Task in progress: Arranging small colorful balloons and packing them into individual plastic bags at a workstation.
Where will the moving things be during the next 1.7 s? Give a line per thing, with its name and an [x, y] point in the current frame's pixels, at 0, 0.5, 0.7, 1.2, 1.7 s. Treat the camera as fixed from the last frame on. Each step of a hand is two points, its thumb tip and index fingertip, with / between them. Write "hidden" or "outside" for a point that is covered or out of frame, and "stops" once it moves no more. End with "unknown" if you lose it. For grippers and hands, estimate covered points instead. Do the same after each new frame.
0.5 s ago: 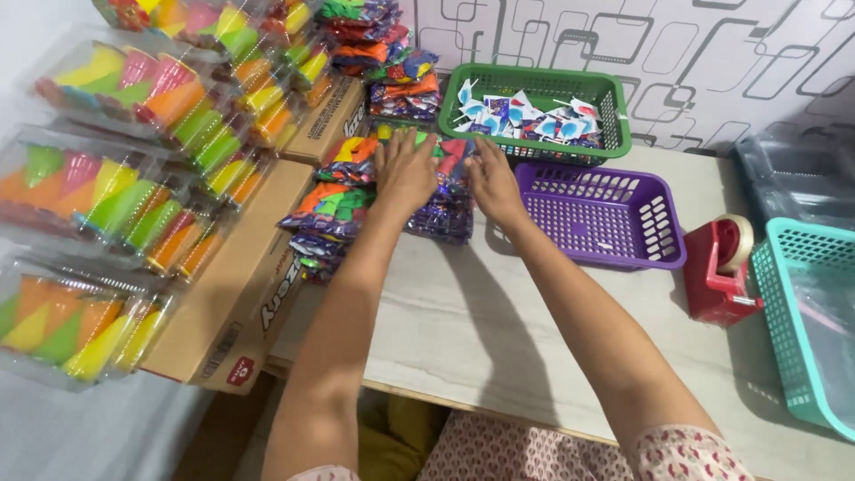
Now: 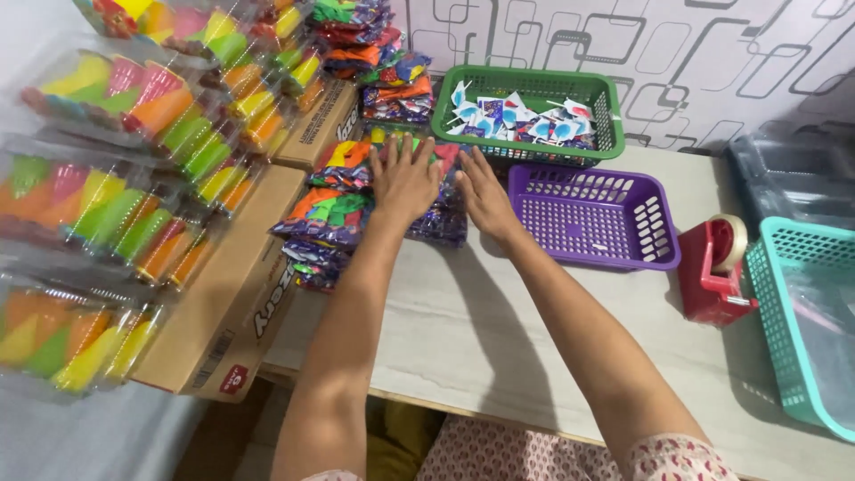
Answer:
left hand: [435, 163]/[431, 141] [572, 267]/[572, 229] [601, 312]/[600, 278] [591, 320]/[579, 290] [589, 320]/[578, 291]
right hand: [458, 173]/[460, 152] [617, 273]/[627, 246] [640, 304]/[655, 280] [625, 311]/[633, 292] [628, 312]/[636, 293]

